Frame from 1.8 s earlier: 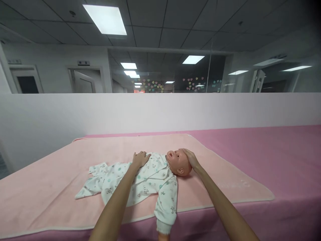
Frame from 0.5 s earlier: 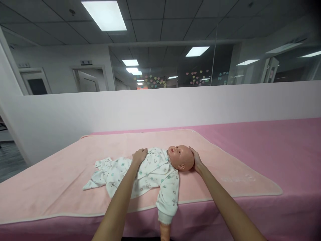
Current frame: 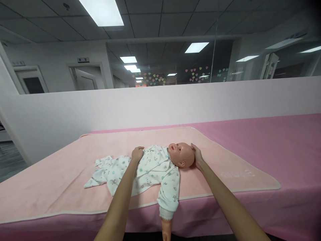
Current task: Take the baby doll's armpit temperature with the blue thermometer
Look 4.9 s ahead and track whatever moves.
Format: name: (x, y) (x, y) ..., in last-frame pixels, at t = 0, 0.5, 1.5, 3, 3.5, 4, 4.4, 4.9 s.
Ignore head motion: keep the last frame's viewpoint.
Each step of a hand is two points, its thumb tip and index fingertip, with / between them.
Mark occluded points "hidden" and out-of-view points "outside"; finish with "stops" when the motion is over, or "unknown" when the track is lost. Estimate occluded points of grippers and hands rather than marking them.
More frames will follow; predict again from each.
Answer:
right hand: (191, 143)/(183, 146) (191, 144)/(183, 146) (191, 143)/(183, 146) (188, 145)/(182, 148) (155, 152)/(155, 155) (166, 139)/(168, 146) (169, 133)/(163, 135) (170, 135)/(164, 132)

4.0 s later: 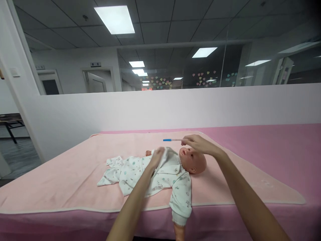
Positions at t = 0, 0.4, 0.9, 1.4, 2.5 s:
blue thermometer: (174, 140) (172, 136) (173, 135) (173, 134) (214, 184)
left hand: (172, 154)/(171, 157) (180, 166)/(178, 161) (178, 160)/(176, 159) (177, 158)/(175, 158) (171, 155)/(173, 154)
right hand: (181, 142)/(182, 149) (188, 136)/(180, 138) (188, 138)/(180, 135) (188, 137)/(181, 133) (181, 172)/(175, 167)

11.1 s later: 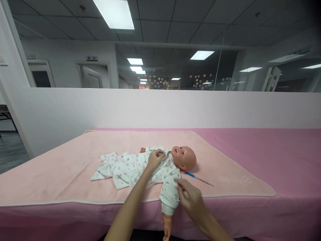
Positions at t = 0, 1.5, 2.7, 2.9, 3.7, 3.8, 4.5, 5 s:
left hand: (165, 155)/(165, 155) (166, 157)/(167, 154) (164, 159)/(166, 156) (163, 159)/(166, 156) (163, 158)/(165, 159) (163, 159)/(165, 158) (162, 159)/(166, 156) (160, 168)/(165, 158)

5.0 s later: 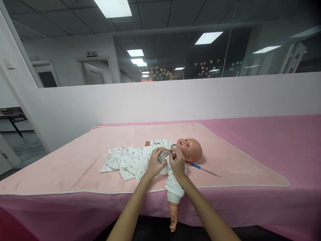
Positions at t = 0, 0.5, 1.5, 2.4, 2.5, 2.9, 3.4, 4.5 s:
left hand: (164, 160)/(169, 151) (159, 155)/(162, 151) (161, 158)/(162, 157) (159, 159)/(161, 154) (159, 159)/(160, 155) (160, 157)/(161, 156) (159, 160)/(159, 154) (146, 159)/(147, 161)
right hand: (173, 153)/(168, 152) (164, 157)/(161, 155) (166, 155)/(164, 156) (165, 155)/(163, 156) (165, 155)/(163, 156) (166, 154)/(165, 155) (165, 155)/(162, 154) (151, 159)/(150, 159)

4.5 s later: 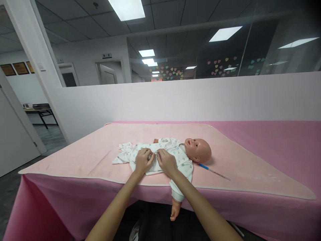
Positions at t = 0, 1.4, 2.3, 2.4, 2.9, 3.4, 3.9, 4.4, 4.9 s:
blue thermometer: (214, 172) (214, 172) (214, 172) (214, 172) (214, 172) (213, 171) (216, 170) (206, 166) (206, 166)
left hand: (154, 154)/(154, 156) (158, 155)/(157, 154) (157, 157)/(157, 156) (155, 156)/(156, 157) (150, 149)/(151, 151) (157, 156)/(156, 154) stops
right hand: (158, 155)/(157, 155) (161, 152)/(159, 152) (160, 153)/(158, 154) (160, 153)/(158, 154) (163, 152)/(160, 152) (216, 176)/(216, 173) (228, 172)/(226, 171) (208, 156)/(207, 153) (206, 162)/(208, 156)

